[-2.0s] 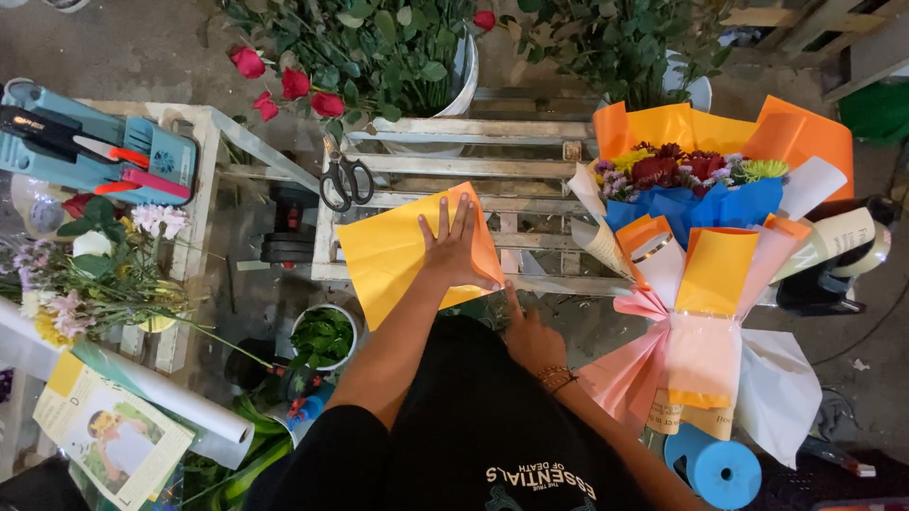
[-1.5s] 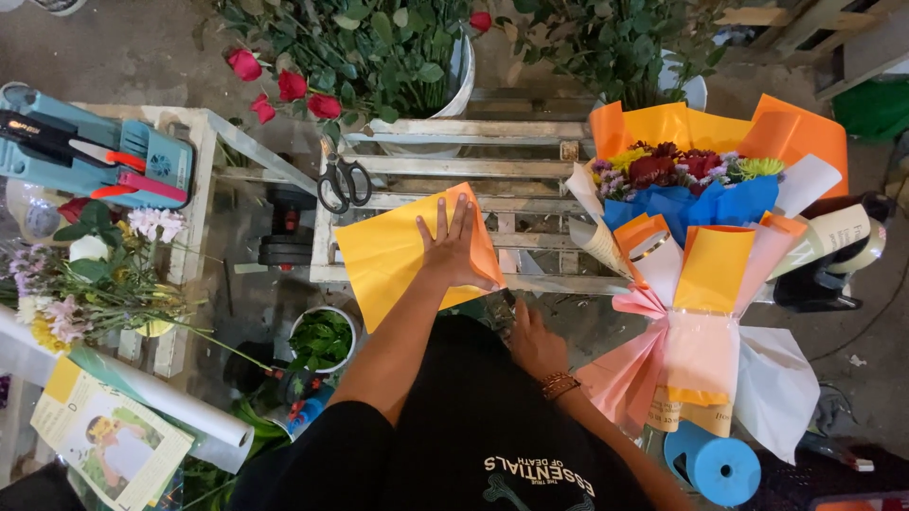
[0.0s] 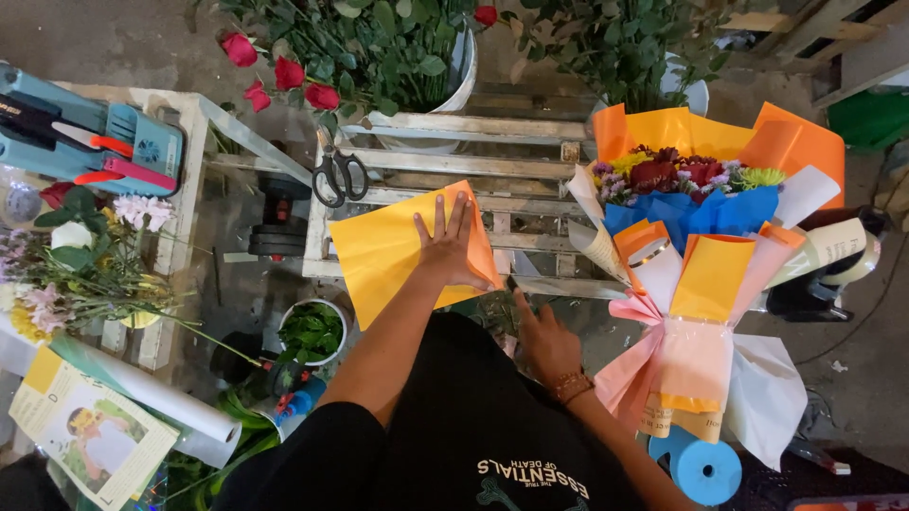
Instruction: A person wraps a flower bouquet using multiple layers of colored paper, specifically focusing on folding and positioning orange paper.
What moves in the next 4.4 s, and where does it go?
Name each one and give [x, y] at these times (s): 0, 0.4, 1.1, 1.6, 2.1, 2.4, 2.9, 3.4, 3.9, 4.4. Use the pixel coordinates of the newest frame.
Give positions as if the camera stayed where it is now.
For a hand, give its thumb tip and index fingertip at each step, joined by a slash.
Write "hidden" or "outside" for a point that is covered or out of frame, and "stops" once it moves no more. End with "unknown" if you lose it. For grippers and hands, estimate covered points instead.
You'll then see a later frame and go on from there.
green utility knife: [513, 288] [501, 304] [509, 293] [510, 288] [507, 269] [500, 261] [497, 253] [496, 246] [491, 234] [491, 232]
left hand: [493, 286]/[470, 203] [493, 285]/[471, 203] [495, 287]/[471, 203] [491, 287]/[471, 202] [490, 285]/[470, 201] [488, 285]/[469, 201] [486, 280]/[469, 199] [483, 278]/[470, 200] stops
right hand: [523, 333]/[518, 288] [521, 338]/[503, 304] [518, 323]/[509, 289] [516, 316]/[514, 290] [512, 298]/[508, 276] [510, 284]/[505, 262] [504, 273]/[501, 254] [502, 264]/[499, 248] [496, 255]/[494, 235] [495, 252]/[495, 236]

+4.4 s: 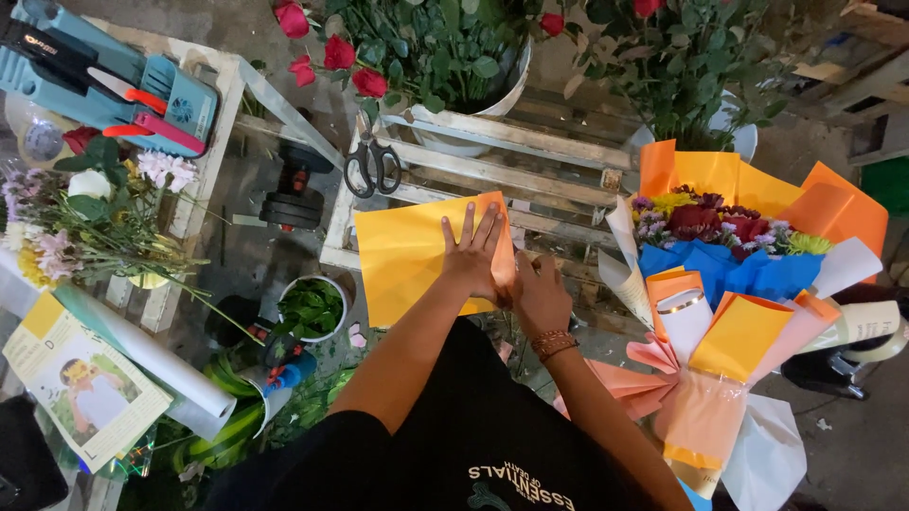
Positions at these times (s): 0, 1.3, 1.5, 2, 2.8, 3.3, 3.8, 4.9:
green utility knife: [518, 254] [512, 232] [512, 226] [509, 220] [506, 210] [508, 207] [535, 217] [542, 278]
right hand: [519, 275]/[522, 259] [519, 248]/[518, 235] [518, 243]/[517, 230] [514, 235]/[513, 220] [511, 221]/[510, 208] [509, 222]/[510, 210] [539, 231]/[538, 215] [498, 290]/[498, 297]

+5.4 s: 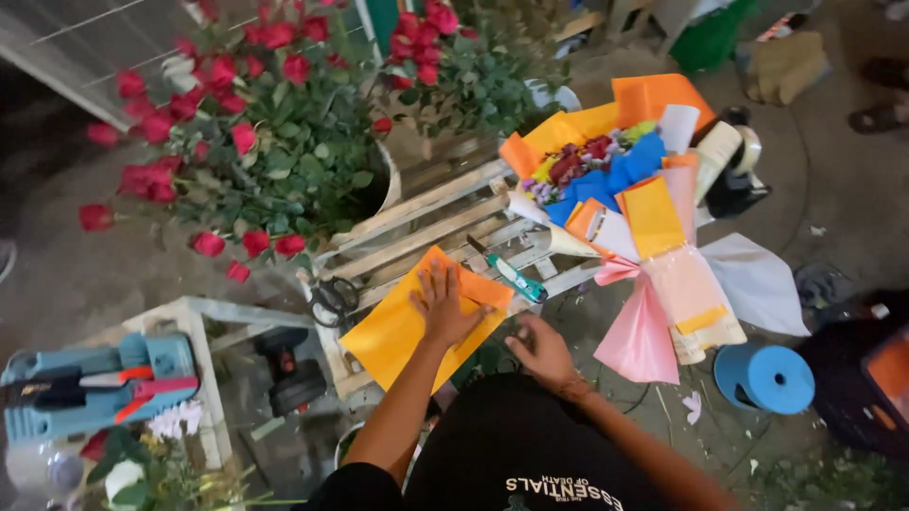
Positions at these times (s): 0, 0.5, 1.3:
orange paper strip: [476, 285] [472, 310] [440, 416]
left hand: [490, 308]/[451, 265] [486, 338]/[490, 327] [426, 420]/[419, 426]
right hand: [510, 338]/[519, 322] [498, 340]/[499, 331] [484, 331]/[469, 323]

